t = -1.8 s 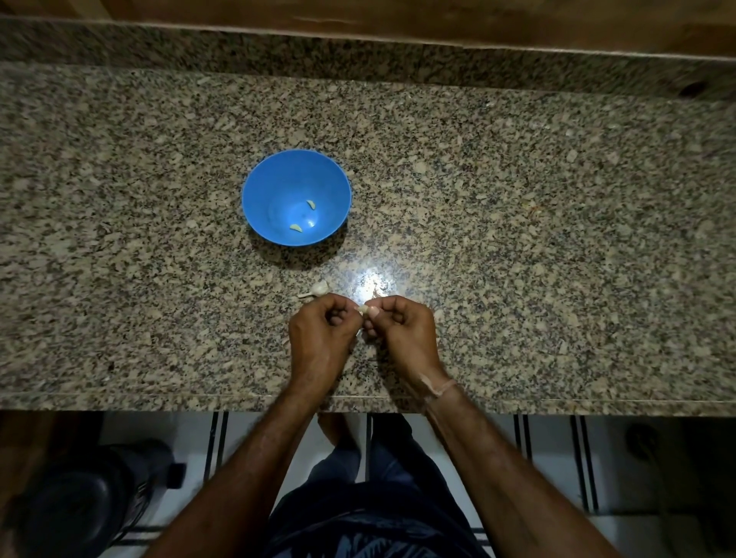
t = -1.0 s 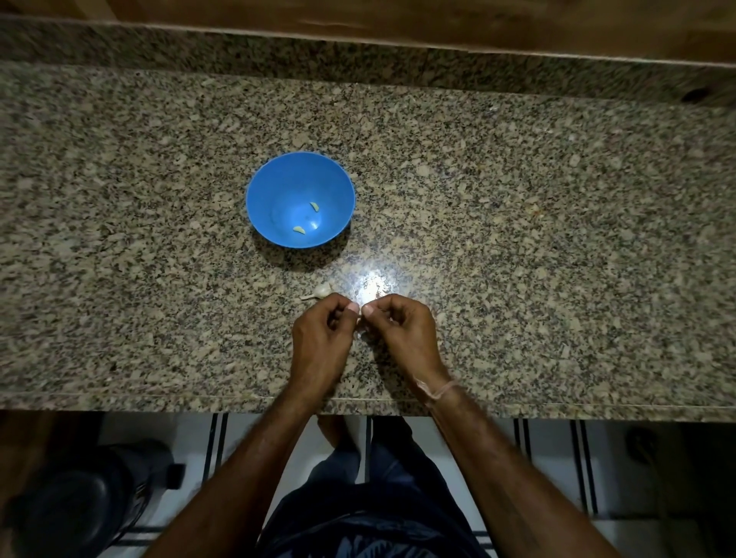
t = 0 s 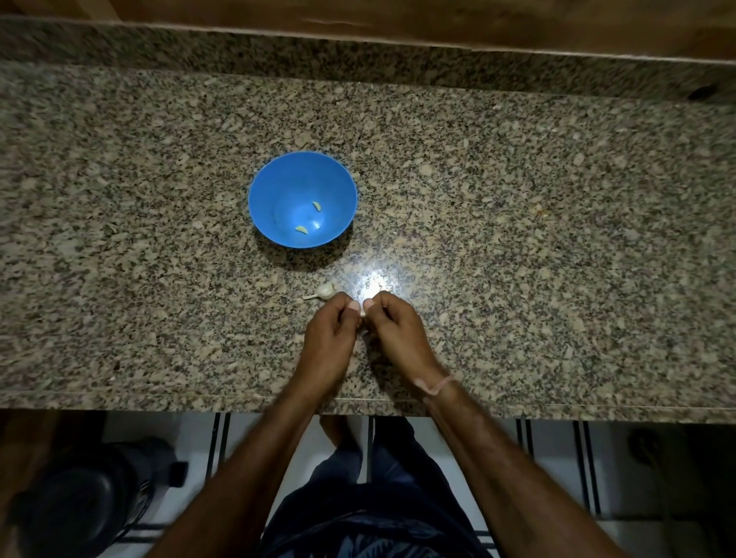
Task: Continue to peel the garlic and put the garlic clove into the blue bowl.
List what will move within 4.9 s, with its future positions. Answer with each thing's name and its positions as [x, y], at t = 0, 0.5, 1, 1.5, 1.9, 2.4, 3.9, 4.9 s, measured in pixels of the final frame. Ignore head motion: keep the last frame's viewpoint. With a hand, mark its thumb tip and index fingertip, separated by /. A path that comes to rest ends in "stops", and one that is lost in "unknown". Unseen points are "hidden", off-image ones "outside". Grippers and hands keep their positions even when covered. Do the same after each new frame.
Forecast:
left hand: [353, 303]/[352, 325] [347, 303]/[353, 323] [348, 300]/[350, 307] [350, 302]/[352, 313] [347, 306]/[347, 325] [355, 310]/[355, 325] [347, 295]/[347, 321] [357, 307]/[364, 295]
right hand: [366, 301]/[371, 323] [370, 306]/[368, 317] [364, 309]/[363, 306] [366, 309]/[361, 312] [359, 309]/[363, 322] [365, 299]/[369, 323] [358, 309]/[357, 308] [367, 296]/[364, 311]

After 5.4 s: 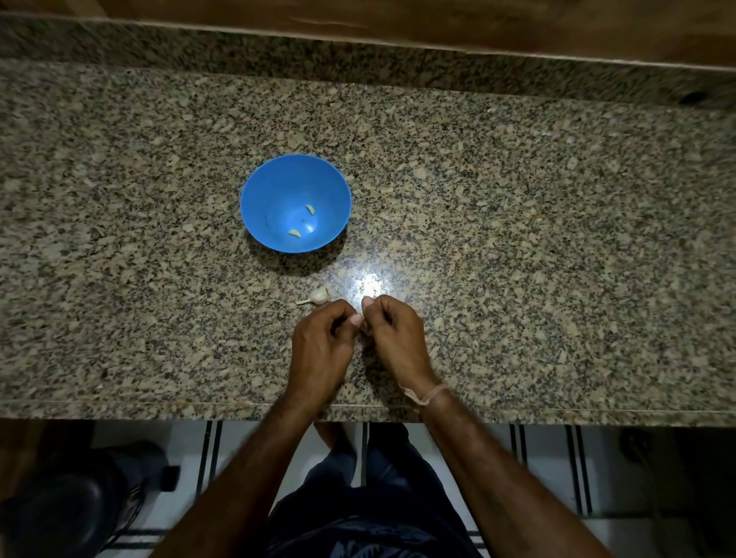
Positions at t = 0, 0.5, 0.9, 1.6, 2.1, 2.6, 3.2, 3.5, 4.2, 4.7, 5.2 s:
small garlic clove: [363, 315] [361, 313] [348, 315] [356, 315] [358, 309] [353, 313] [363, 309] [361, 312] [365, 313] [355, 315] [289, 323]
left hand: [355, 315]/[359, 326] [351, 309]/[351, 327] [337, 300]/[335, 328] [347, 299]/[351, 327] [347, 308]/[356, 316] [347, 308]/[354, 316] [345, 308]/[353, 310] [351, 306]/[356, 314] [358, 313]/[359, 311] [349, 317]/[349, 314] [345, 352]/[331, 330]
right hand: [365, 300]/[371, 328] [363, 305]/[369, 329] [353, 307]/[355, 322] [364, 312]/[365, 318] [370, 304]/[366, 313] [361, 313]/[359, 309] [371, 305]/[369, 322] [376, 307]/[368, 313] [370, 314]/[366, 311] [366, 316]/[360, 314] [413, 339]/[410, 306]

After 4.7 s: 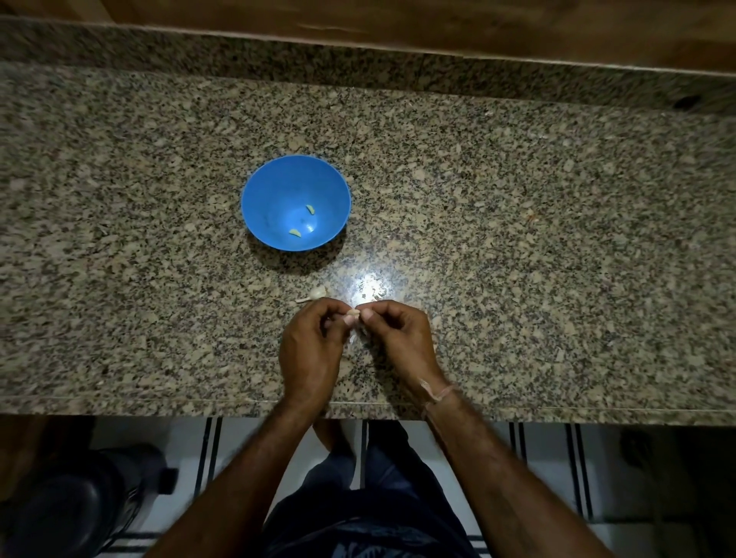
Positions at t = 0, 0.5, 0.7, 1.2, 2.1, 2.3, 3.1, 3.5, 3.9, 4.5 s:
small garlic clove: [354, 313] [289, 320] [289, 320] [289, 320] [289, 320] [289, 320] [289, 320] [289, 320] [289, 320] hidden
bits of garlic skin: [362, 336] [362, 336] [362, 336] [362, 336] hidden hidden hidden [341, 339] [259, 369] outside
left hand: [348, 314]/[348, 311] [345, 349]/[330, 328] [374, 340]/[358, 317] [353, 325]/[364, 330] [339, 347]/[345, 350] [334, 346]/[340, 349] [321, 347]/[323, 350] [317, 353]/[317, 356] [211, 407]/[208, 410] outside
right hand: [365, 313]/[360, 312] [411, 337]/[409, 304] [441, 353]/[446, 317] [405, 315]/[401, 282] [392, 340]/[377, 319] [361, 323]/[351, 299] [355, 336]/[350, 337] [352, 338]/[345, 345] [233, 395]/[226, 397] outside

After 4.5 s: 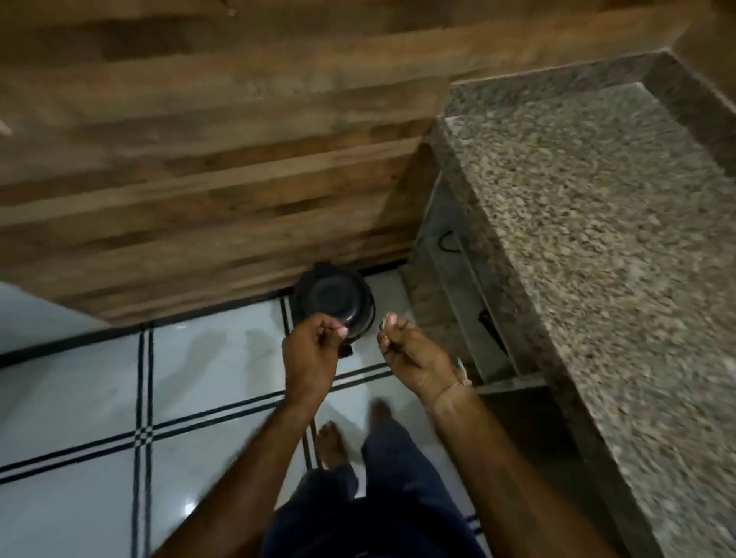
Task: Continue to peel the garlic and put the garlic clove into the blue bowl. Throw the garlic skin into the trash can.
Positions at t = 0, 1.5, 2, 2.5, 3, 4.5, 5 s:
left hand: [341, 334]/[344, 333] [325, 303]/[326, 303] [332, 274]/[339, 285] [384, 291]/[376, 280] [655, 475]/[653, 442] outside outside
right hand: [383, 332]/[386, 326] [345, 305]/[341, 306] [340, 270]/[332, 285] [415, 300]/[408, 293] [713, 512]/[685, 484] outside outside

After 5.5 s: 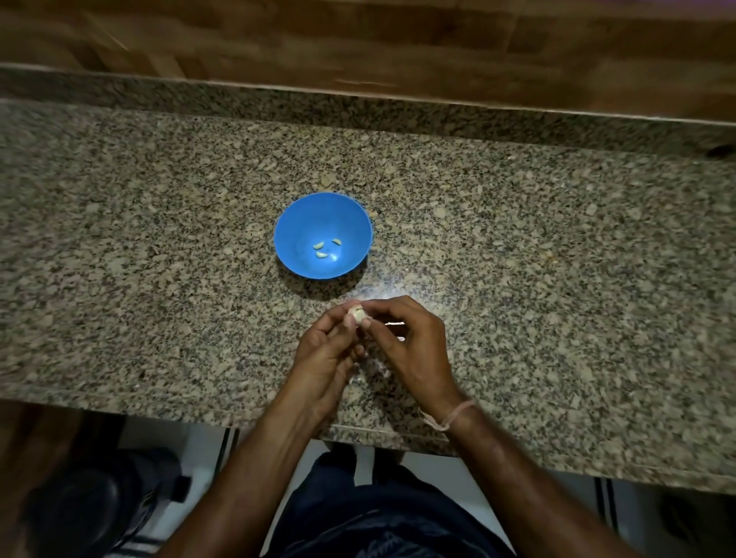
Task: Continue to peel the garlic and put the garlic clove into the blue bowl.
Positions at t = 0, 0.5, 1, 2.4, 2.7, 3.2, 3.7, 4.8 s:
garlic bulb with stem: [357, 315] [368, 332] [377, 336] [380, 340] [380, 342] [360, 335] [338, 329] [338, 329]
small garlic clove: hidden hidden hidden hidden hidden [386, 337] hidden [371, 355]
left hand: [354, 318]/[361, 305] [373, 335]/[368, 323] [380, 338]/[376, 331] [382, 340]/[376, 337] [382, 343]/[376, 338] [365, 334]/[353, 332] [349, 346]/[325, 320] [365, 350]/[368, 360]
right hand: [367, 319]/[364, 305] [380, 331]/[374, 321] [389, 336]/[381, 326] [385, 339]/[378, 337] [387, 336]/[379, 336] [390, 336]/[386, 341] [386, 360]/[385, 365] [371, 356]/[372, 355]

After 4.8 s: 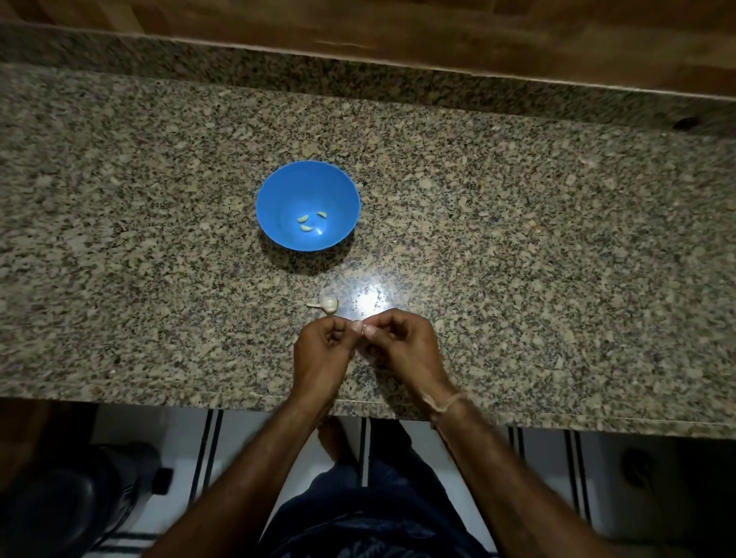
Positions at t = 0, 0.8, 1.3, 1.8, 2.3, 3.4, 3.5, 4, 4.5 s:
small garlic clove: [365, 328] [370, 312] [380, 306] [375, 317] [373, 318] [375, 308] [374, 307] [376, 304] [394, 297]
left hand: [359, 323]/[362, 332] [362, 316]/[368, 318] [362, 317]/[367, 323] [370, 316]/[371, 313] [364, 318]/[365, 321] [368, 303]/[370, 305] [367, 304]/[370, 306] [368, 304]/[371, 305] [366, 317]/[369, 316]
right hand: [364, 328]/[365, 328] [372, 317]/[369, 308] [384, 313]/[378, 308] [381, 313]/[376, 312] [383, 312]/[376, 314] [378, 305]/[372, 314] [377, 308]/[376, 311] [380, 306]/[379, 304] [395, 298]/[389, 297]

